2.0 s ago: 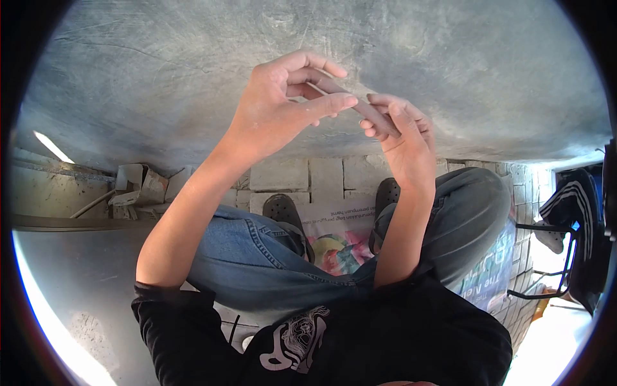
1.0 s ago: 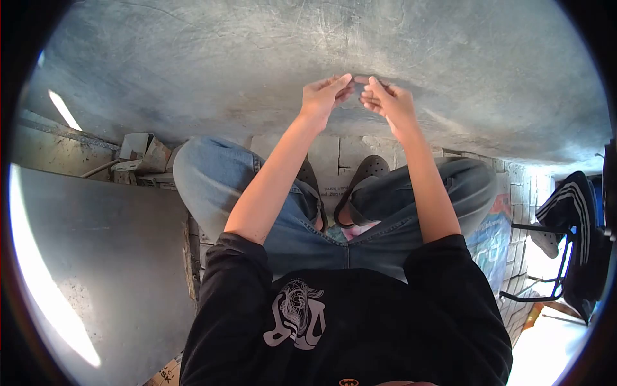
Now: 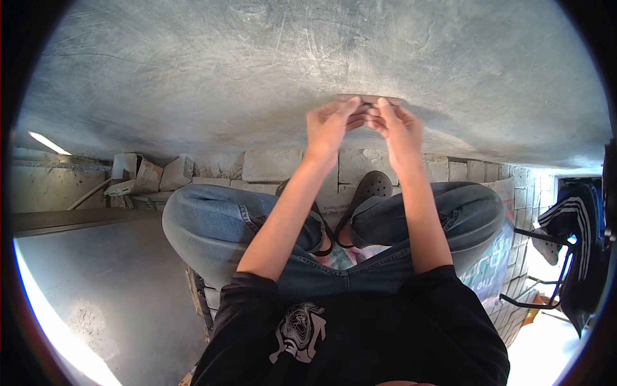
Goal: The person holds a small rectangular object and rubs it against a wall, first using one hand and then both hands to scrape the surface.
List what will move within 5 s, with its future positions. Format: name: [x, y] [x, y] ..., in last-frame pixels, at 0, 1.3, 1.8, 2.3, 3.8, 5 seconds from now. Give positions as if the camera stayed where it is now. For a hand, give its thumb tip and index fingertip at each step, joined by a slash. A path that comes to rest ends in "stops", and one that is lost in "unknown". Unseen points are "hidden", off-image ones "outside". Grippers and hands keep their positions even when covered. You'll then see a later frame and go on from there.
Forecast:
small brown rectangular sanding block: [369, 99] [365, 93] [360, 91] [344, 87] [405, 95] [371, 90]
left hand: [357, 99]/[362, 102] [355, 89]/[357, 93] [343, 88]/[349, 92] [330, 83]/[328, 87] [391, 91]/[398, 98] [357, 88]/[363, 94]
right hand: [380, 101]/[372, 105] [382, 94]/[373, 99] [373, 91]/[365, 97] [358, 89]/[349, 94] [421, 97]/[414, 98] [387, 93]/[378, 99]

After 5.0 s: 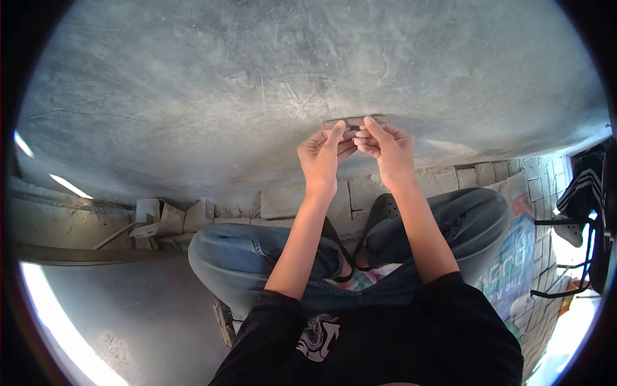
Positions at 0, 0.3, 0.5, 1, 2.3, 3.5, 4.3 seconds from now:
small brown rectangular sanding block: [354, 122] [354, 132] [355, 136] [355, 123] [374, 121] [364, 136] [369, 127]
left hand: [339, 123]/[347, 127] [343, 131]/[349, 136] [342, 134]/[348, 139] [341, 127]/[348, 130] [361, 123]/[366, 128] [354, 137]/[356, 138] [354, 126]/[359, 130]
right hand: [368, 121]/[363, 128] [368, 129]/[364, 136] [367, 130]/[362, 139] [368, 124]/[362, 132] [387, 118]/[382, 127] [379, 131]/[373, 140] [383, 125]/[377, 135]

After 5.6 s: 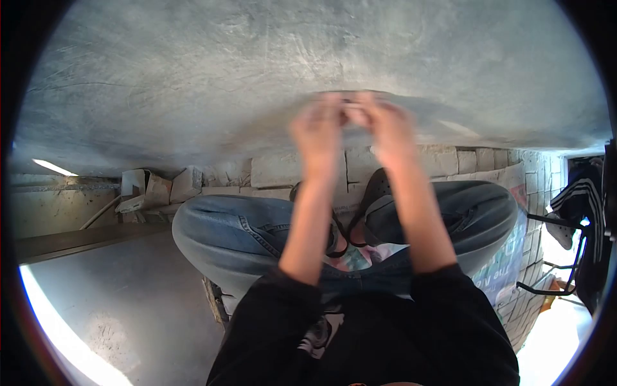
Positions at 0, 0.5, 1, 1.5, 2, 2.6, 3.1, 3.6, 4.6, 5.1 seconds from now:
small brown rectangular sanding block: [349, 96] [410, 92] [249, 94] [425, 96] [308, 86] [299, 91] [311, 91] [410, 92] [342, 89] [310, 89]
left hand: [333, 94]/[342, 102] [399, 90]/[405, 99] [229, 97]/[241, 97] [414, 94]/[419, 104] [290, 87]/[297, 95] [281, 93]/[293, 100] [286, 91]/[300, 95] [395, 90]/[396, 98] [321, 89]/[332, 98] [293, 90]/[304, 95]
right hand: [361, 95]/[353, 103] [424, 94]/[417, 98] [261, 87]/[257, 99] [436, 98]/[432, 101] [323, 84]/[314, 93] [316, 89]/[307, 100] [328, 87]/[315, 98] [425, 93]/[409, 101] [362, 85]/[351, 95] [343, 85]/[332, 95]

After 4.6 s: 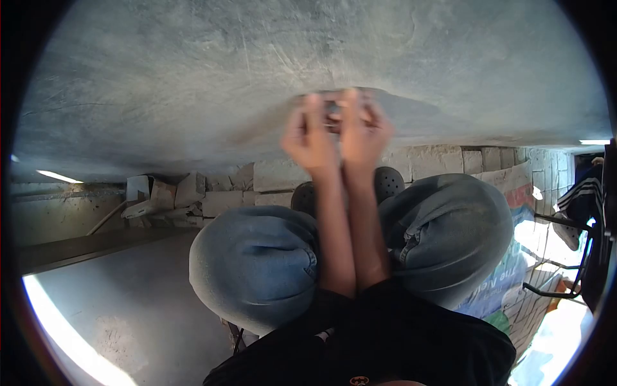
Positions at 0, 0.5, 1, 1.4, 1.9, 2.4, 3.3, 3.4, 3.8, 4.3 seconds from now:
small brown rectangular sanding block: [333, 96] [299, 97] [348, 91] [351, 93] [360, 95] [312, 96] [354, 92] [364, 93] [391, 98] [408, 100]
left hand: [310, 97]/[323, 105] [281, 99]/[293, 103] [327, 90]/[338, 98] [322, 91]/[334, 100] [342, 93]/[355, 101] [300, 95]/[316, 104] [316, 93]/[330, 101] [346, 91]/[355, 99] [375, 98]/[382, 101] [390, 101]/[396, 112]
right hand: [353, 91]/[343, 102] [333, 92]/[323, 102] [375, 87]/[361, 98] [368, 90]/[353, 101] [388, 94]/[373, 105] [340, 94]/[324, 106] [358, 91]/[346, 102] [382, 92]/[366, 100] [409, 98]/[397, 110] [427, 99]/[415, 106]

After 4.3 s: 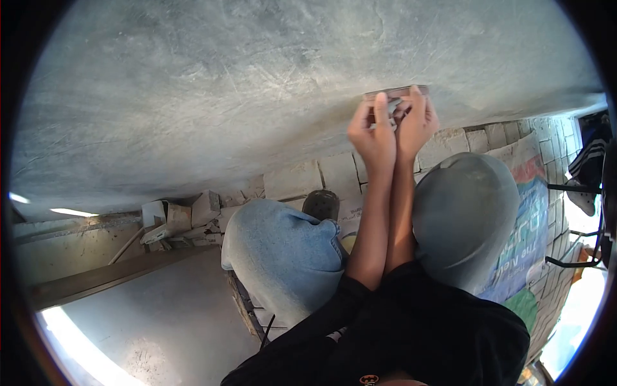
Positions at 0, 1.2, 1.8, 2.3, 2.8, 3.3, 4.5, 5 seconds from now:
small brown rectangular sanding block: [396, 93] [347, 100] [284, 113] [347, 98] [375, 97] [363, 98] [277, 123] [299, 112]
left hand: [379, 96]/[387, 106] [316, 105]/[330, 113] [268, 115]/[281, 116] [312, 103]/[327, 113] [358, 101]/[368, 109] [344, 103]/[358, 109] [270, 129]/[282, 128] [279, 120]/[290, 119]
right hand: [415, 87]/[405, 97] [358, 97]/[345, 109] [294, 107]/[290, 123] [367, 94]/[355, 107] [393, 91]/[382, 100] [383, 93]/[375, 103] [296, 118]/[293, 129] [317, 107]/[311, 119]

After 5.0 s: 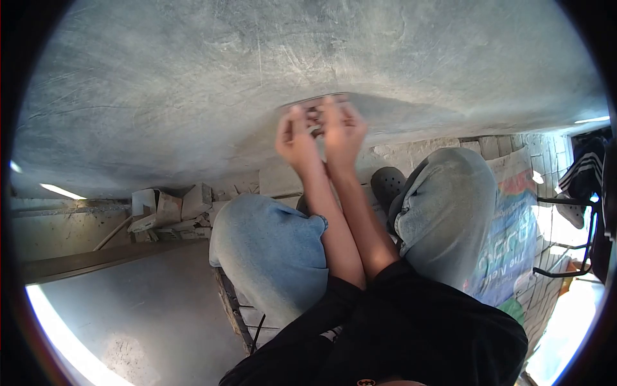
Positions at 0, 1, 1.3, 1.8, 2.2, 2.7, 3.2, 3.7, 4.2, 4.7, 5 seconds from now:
small brown rectangular sanding block: [312, 102] [395, 100] [359, 97] [389, 98] [339, 99] [380, 94] [399, 92] [377, 98] [344, 99] [301, 105] [381, 97]
left hand: [292, 108]/[302, 108] [374, 99]/[382, 105] [344, 99]/[359, 106] [372, 98]/[384, 107] [321, 104]/[335, 106] [359, 96]/[368, 100] [376, 96]/[383, 104] [360, 99]/[369, 103] [326, 103]/[337, 105] [285, 110]/[298, 110] [352, 98]/[363, 104]
right hand: [331, 98]/[323, 109] [404, 101]/[392, 103] [379, 96]/[368, 103] [406, 97]/[397, 103] [357, 97]/[348, 107] [396, 93]/[385, 100] [406, 93]/[395, 97] [392, 94]/[382, 100] [367, 95]/[356, 100] [323, 99]/[313, 109] [383, 96]/[371, 99]

